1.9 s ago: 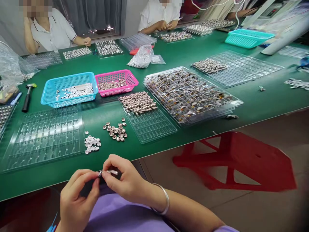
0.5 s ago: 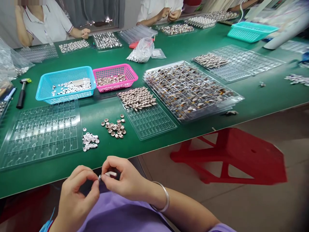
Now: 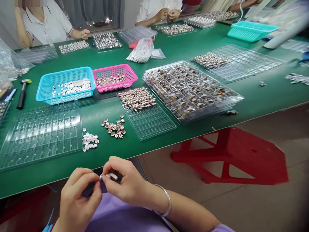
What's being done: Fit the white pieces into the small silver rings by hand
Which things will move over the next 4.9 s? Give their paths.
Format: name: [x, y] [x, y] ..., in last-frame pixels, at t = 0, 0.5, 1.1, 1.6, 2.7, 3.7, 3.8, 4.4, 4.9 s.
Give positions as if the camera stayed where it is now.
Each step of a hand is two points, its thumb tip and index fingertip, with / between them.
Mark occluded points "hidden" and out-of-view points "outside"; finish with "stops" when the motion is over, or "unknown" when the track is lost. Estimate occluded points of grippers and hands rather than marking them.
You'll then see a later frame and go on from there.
small white ring piece: [101, 177] [102, 177] [100, 178] [99, 179] [99, 185] [99, 184] [99, 185] [99, 185] [98, 187]
left hand: [96, 180]/[100, 184] [97, 180]/[99, 185] [96, 180]/[99, 187] [95, 183]/[98, 186] [94, 186]/[96, 193] [96, 185]/[97, 194] [97, 186]/[97, 194] [96, 186]/[96, 195] [95, 186]/[94, 194]
right hand: [105, 179]/[108, 181] [105, 178]/[108, 179] [105, 181]/[108, 183] [102, 180]/[105, 180] [97, 185]/[104, 184] [101, 185]/[104, 186] [101, 185]/[104, 186] [98, 188]/[103, 187] [99, 187]/[103, 185]

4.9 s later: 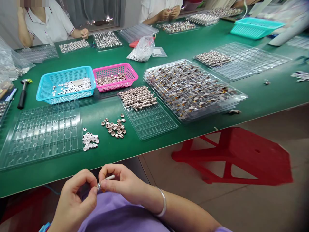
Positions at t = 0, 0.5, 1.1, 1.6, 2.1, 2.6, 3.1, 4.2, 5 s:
earbud body with white stem: [106, 180] [106, 175] [106, 176] [107, 171] [109, 168] [109, 170] [109, 173] [107, 179] [108, 175]
small white ring piece: [98, 187] [93, 183] [98, 178] hidden hidden hidden hidden hidden hidden
small white disc: hidden hidden hidden hidden [86, 148] [99, 169] [101, 175] [101, 180] [103, 176]
left hand: [95, 186]/[94, 193] [90, 182]/[89, 189] [94, 183]/[96, 182] [93, 174]/[90, 178] [83, 149]/[85, 149] [102, 172]/[102, 165] [102, 176]/[102, 174] [96, 185]/[97, 181] [98, 180]/[95, 172]
right hand: [98, 187]/[103, 185] [100, 178]/[105, 179] [100, 179]/[104, 178] [107, 172]/[107, 175] [109, 170]/[110, 174] [106, 173]/[107, 175] [103, 178]/[107, 177] [104, 183]/[105, 181] [106, 180]/[106, 179]

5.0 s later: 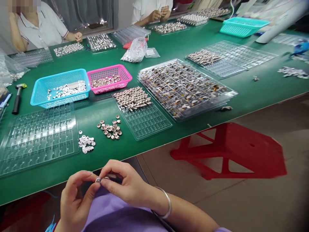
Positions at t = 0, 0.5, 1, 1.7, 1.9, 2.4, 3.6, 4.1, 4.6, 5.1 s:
earbud body with white stem: [104, 179] [125, 149] [128, 147] [114, 167] [111, 173] [108, 173] [111, 175] [112, 179] [112, 181] [113, 181]
small white disc: [98, 180] [121, 149] [124, 147] [111, 167] [107, 173] [104, 173] hidden hidden hidden hidden
small silver ring cap: hidden hidden [103, 130] [102, 161] [101, 167] [102, 174] [104, 181] [107, 182] hidden hidden
left hand: [94, 185]/[91, 177] [109, 144]/[111, 142] [103, 132]/[103, 134] [105, 164]/[108, 158] [104, 172]/[104, 164] [103, 179]/[102, 174] [104, 182]/[107, 180] [108, 181]/[111, 181] [115, 182]/[114, 177] [116, 182]/[114, 178]
right hand: [101, 184]/[101, 183] [123, 149]/[125, 152] [125, 146]/[127, 149] [115, 168]/[115, 169] [112, 174]/[111, 174] [108, 174]/[111, 177] [103, 181]/[108, 178] [108, 182]/[109, 182] [115, 182]/[107, 180] [114, 183]/[110, 183]

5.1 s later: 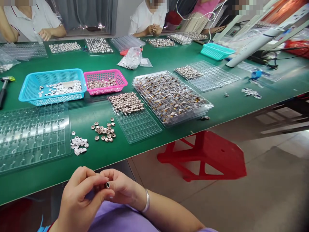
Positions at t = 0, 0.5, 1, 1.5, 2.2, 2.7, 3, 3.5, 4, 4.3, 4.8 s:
small silver ring cap: hidden hidden hidden hidden hidden hidden hidden hidden [98, 181] [100, 173] [100, 176]
left hand: [111, 185]/[108, 180] [106, 185]/[106, 180] [96, 189]/[105, 189] [97, 189]/[104, 189] [98, 189]/[105, 190] [95, 188]/[100, 190] [95, 186]/[99, 183] [92, 187]/[104, 184] [90, 182]/[100, 176] [94, 180]/[94, 174] [100, 183]/[96, 188]
right hand: [108, 186]/[103, 186] [109, 186]/[104, 181] [110, 184]/[105, 180] [111, 187]/[102, 183] [109, 187]/[101, 183] [106, 184]/[98, 182] [106, 185]/[100, 181] [100, 190]/[102, 187] [106, 181]/[98, 182] [106, 188]/[100, 177] [103, 190]/[101, 178]

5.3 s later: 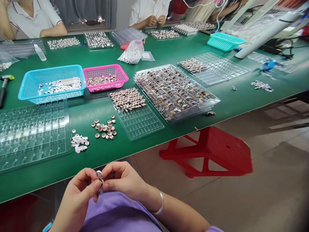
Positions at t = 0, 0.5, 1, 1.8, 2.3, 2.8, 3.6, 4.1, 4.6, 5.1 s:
earbud body with white stem: [101, 182] [101, 184] [100, 181] [99, 182] [100, 182] [100, 184] [100, 186] [100, 186] [100, 188] [100, 189]
small silver ring cap: [99, 175] [98, 175] [97, 174] [96, 178] [97, 179] [97, 183] [98, 185] [97, 185] stops
left hand: [101, 181]/[97, 184] [100, 179]/[97, 181] [99, 178]/[97, 178] [97, 185]/[95, 172] [93, 187]/[97, 181] [98, 190]/[98, 180] [97, 192]/[100, 185] [95, 196]/[99, 187] [98, 193]/[97, 191] [100, 193]/[95, 190]
right hand: [103, 191]/[102, 179] [102, 191]/[101, 179] [100, 187]/[101, 176] [100, 191]/[101, 179] [100, 187]/[100, 184] [104, 185]/[98, 182] [106, 187]/[100, 187] [106, 188]/[99, 187] [102, 192]/[99, 192] [100, 193]/[101, 193]

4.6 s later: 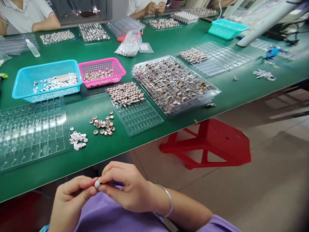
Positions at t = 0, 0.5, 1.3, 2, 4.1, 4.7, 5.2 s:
earbud body with white stem: [98, 185] [98, 185] [96, 183] [95, 188] [98, 185] [100, 191] [100, 192]
small silver ring cap: [96, 184] [95, 184] [93, 183] [93, 187] [96, 184] [97, 190] [98, 192]
left hand: [97, 189]/[95, 187] [99, 190]/[94, 186] [96, 188]/[91, 184] [92, 194]/[91, 189] unknown
right hand: [100, 188]/[98, 189] [98, 189]/[99, 190] [96, 188]/[98, 188] [100, 190]/[96, 190] [110, 188]/[98, 190] [105, 192]/[101, 194] [106, 191]/[102, 195]

